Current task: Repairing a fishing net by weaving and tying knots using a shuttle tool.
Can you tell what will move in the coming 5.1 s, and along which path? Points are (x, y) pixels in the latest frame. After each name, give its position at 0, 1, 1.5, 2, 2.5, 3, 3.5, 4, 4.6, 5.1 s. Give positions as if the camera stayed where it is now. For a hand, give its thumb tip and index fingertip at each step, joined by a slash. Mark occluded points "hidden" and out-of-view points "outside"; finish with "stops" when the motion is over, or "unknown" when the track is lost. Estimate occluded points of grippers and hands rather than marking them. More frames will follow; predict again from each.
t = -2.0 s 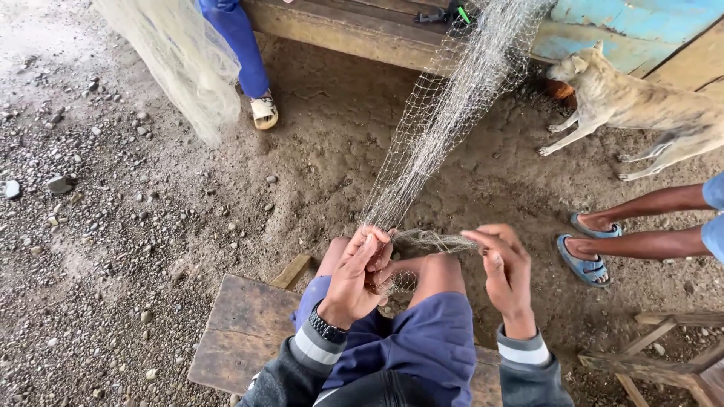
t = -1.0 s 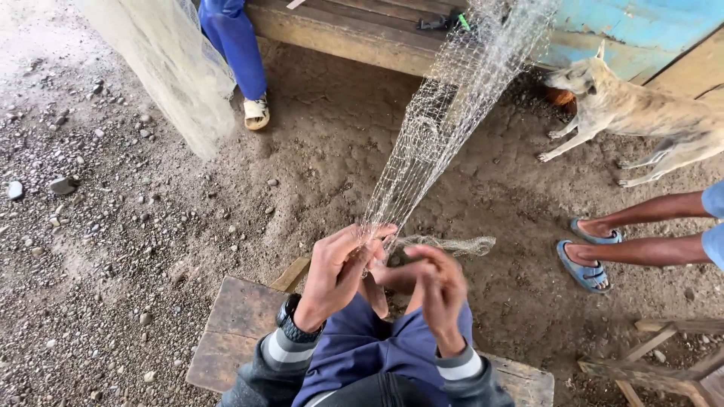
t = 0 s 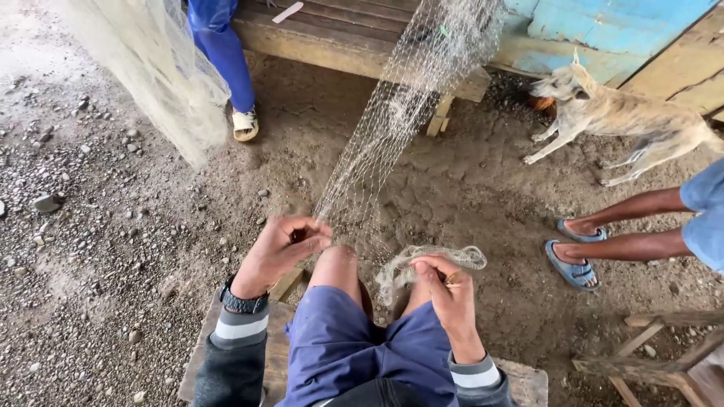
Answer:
white mesh fishing net: (385, 136) (465, 147) (492, 151) (478, 149) (458, 133) (437, 129) (412, 132) (409, 137) (421, 146) (422, 144)
wooden netting shuttle: (455, 280) (442, 306) (469, 323) (465, 325) (442, 323) (419, 323) (420, 320) (408, 257) (400, 253) (436, 272)
left hand: (326, 242)/(329, 234) (352, 210)/(372, 207) (427, 248)/(481, 267) (427, 208)/(430, 213) (416, 201)/(437, 204) (400, 208)/(411, 215) (369, 230)/(373, 237) (368, 237)/(380, 249) (387, 249)/(391, 258) (383, 245)/(390, 252)
right hand: (419, 267)/(411, 263) (415, 286)/(405, 283) (443, 301)/(433, 299) (444, 300)/(438, 295) (433, 302)/(432, 292) (410, 301)/(409, 295) (405, 301)/(403, 289) (419, 255)/(418, 249) (379, 294)/(398, 254) (458, 283)/(454, 267)

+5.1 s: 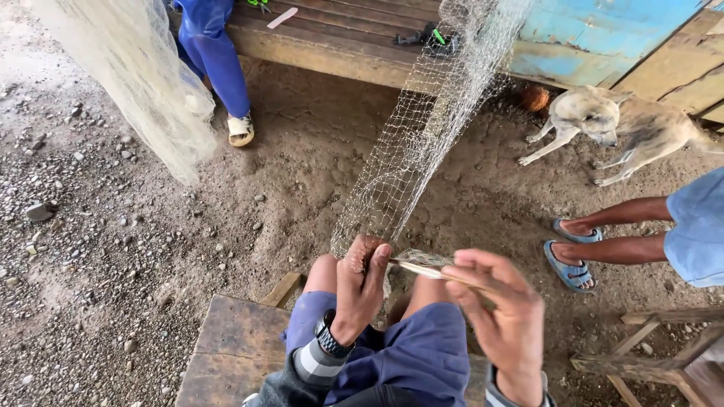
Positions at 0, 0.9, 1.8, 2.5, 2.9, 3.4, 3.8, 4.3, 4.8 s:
white mesh fishing net: (419, 147) (422, 149) (416, 154) (423, 152) (410, 149) (403, 148) (408, 148) (399, 147) (412, 145)
wooden netting shuttle: (436, 274) (665, 236) (425, 252) (451, 268) (597, 209) (586, 135) (595, 129) (580, 200) (582, 224)
left hand: (383, 248)/(389, 254) (394, 271)/(393, 265) (383, 255)/(386, 272) (391, 265)/(397, 267) (374, 262)/(379, 258) (372, 261)/(378, 262) (377, 266)/(382, 265) (361, 261)/(365, 262) (373, 260)/(373, 258)
right hand: (457, 284)/(454, 268) (660, 242)/(629, 230) (434, 247)/(430, 236) (460, 266)/(445, 255) (639, 197)/(604, 195) (627, 102)/(597, 111) (649, 97)/(618, 104) (627, 164)/(595, 169) (566, 239)/(541, 227)

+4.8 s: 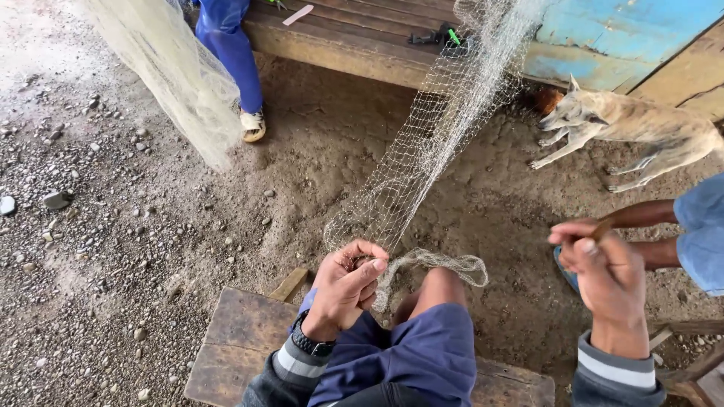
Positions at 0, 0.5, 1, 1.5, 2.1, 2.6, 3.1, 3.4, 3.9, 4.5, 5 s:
white mesh fishing net: (425, 147) (429, 145) (395, 136) (404, 144) (426, 145) (427, 146) (431, 149) (440, 150) (437, 150) (435, 144) (430, 139)
wooden netting shuttle: (597, 232) (498, 245) (407, 258) (393, 253) (407, 309) (442, 338) (473, 364) (491, 378) (521, 359) (435, 317) (450, 323)
left hand: (383, 260)/(383, 258) (393, 264)/(390, 259) (356, 238)/(360, 254) (366, 244)/(371, 256) (385, 258)/(396, 252) (395, 271)/(394, 260) (394, 267)/(393, 262) (405, 269)/(407, 268) (398, 264)/(400, 267) (396, 243)/(410, 226) (393, 236)/(401, 233)
right hand: (580, 246)/(554, 233) (452, 379)/(425, 360) (413, 266)/(403, 257) (402, 258)/(400, 247) (434, 324)/(425, 323) (553, 335)/(533, 309) (504, 352)/(494, 325) (493, 372)/(473, 349) (505, 330)/(503, 318) (428, 316)/(423, 321) (434, 317)/(431, 297)

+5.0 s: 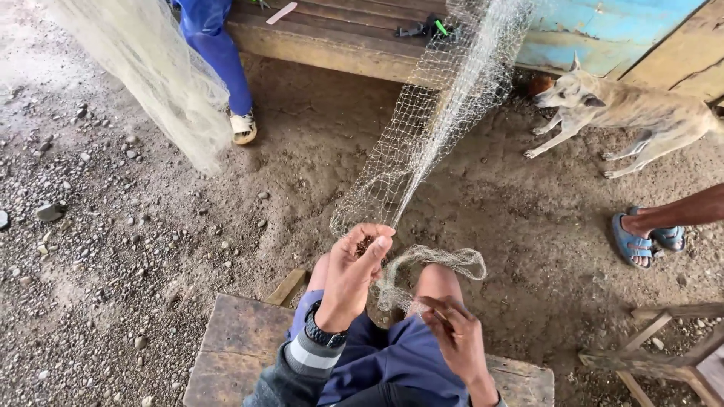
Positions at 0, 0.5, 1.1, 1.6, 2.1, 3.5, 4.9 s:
white mesh fishing net: (416, 138) (388, 141) (394, 142) (388, 137) (405, 136) (369, 133) (417, 140)
wooden netting shuttle: (445, 322) (534, 282) (462, 301) (450, 280) (504, 293) hidden (383, 248)
left hand: (381, 239)/(390, 235) (342, 240)/(353, 248) (352, 237)/(362, 247) (343, 233)/(354, 244) (387, 270)/(383, 241) (321, 232)/(338, 228) (363, 255)/(365, 255)
right hand: (429, 317)/(425, 297) (553, 276)/(519, 270) (441, 306)/(434, 254) (429, 284)/(427, 270) (477, 267)/(476, 262) (480, 252)/(447, 234) (387, 253)/(380, 240)

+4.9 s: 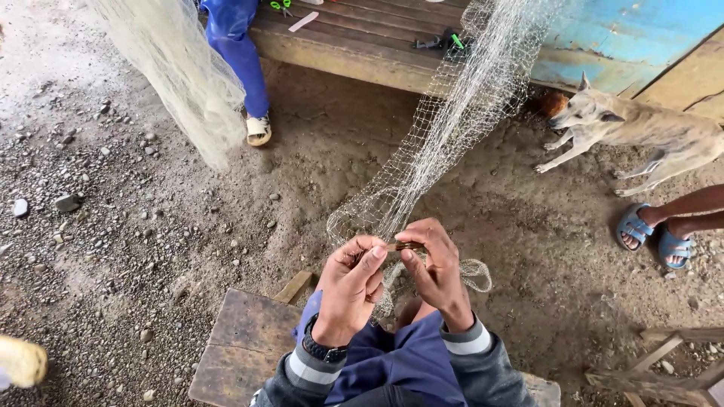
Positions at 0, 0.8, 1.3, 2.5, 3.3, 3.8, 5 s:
white mesh fishing net: (439, 141) (427, 146) (429, 148) (445, 152) (440, 148) (460, 152) (404, 137)
wooden netting shuttle: (400, 245) (411, 246) (405, 250) (413, 258) (641, 321) (526, 311) (452, 268)
left hand: (380, 251)/(382, 251) (377, 253)/(381, 255) (380, 255)/(382, 259) (401, 267)/(404, 258) (375, 249)/(392, 256) (390, 258)/(405, 268) (353, 249)/(356, 251)
right hand: (404, 250)/(397, 238) (418, 246)/(409, 241) (410, 250)/(403, 245) (426, 266)/(409, 245) (718, 338)/(699, 325) (528, 306)/(509, 304) (458, 282)/(445, 276)

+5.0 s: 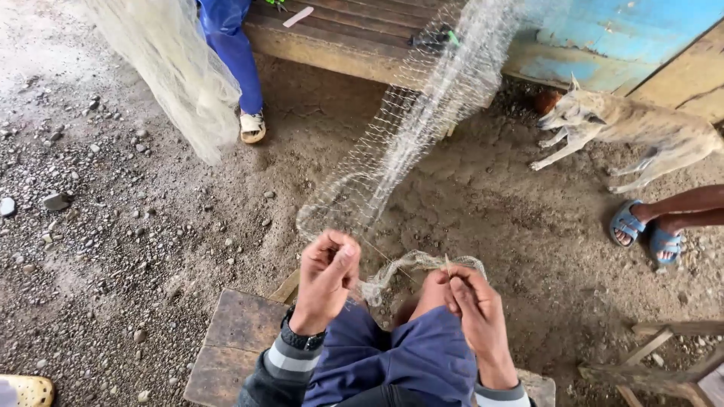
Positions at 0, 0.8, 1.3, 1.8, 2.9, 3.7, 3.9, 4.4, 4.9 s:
white mesh fishing net: (402, 138) (434, 147) (439, 148) (413, 141) (419, 147) (429, 155) (430, 156) (441, 158) (447, 157)
wooden netting shuttle: (449, 269) (409, 287) (398, 281) (426, 287) hidden (406, 353) (409, 353) (428, 331) (424, 325)
left hand: (349, 251)/(352, 253) (382, 254)/(382, 277) (385, 262)/(383, 285) (362, 272)/(371, 251) (366, 265)/(362, 255) (377, 278)/(374, 267) (379, 269)/(384, 267) (386, 250)/(394, 258) (389, 240)/(398, 252)
right hand: (454, 283)/(441, 277) (417, 295)/(409, 301) (413, 286)/(413, 289) (445, 308)/(435, 294) (413, 343)/(406, 330) (402, 357)/(396, 340) (406, 353)/(397, 337) (421, 332)/(416, 323) (416, 323)/(412, 314)

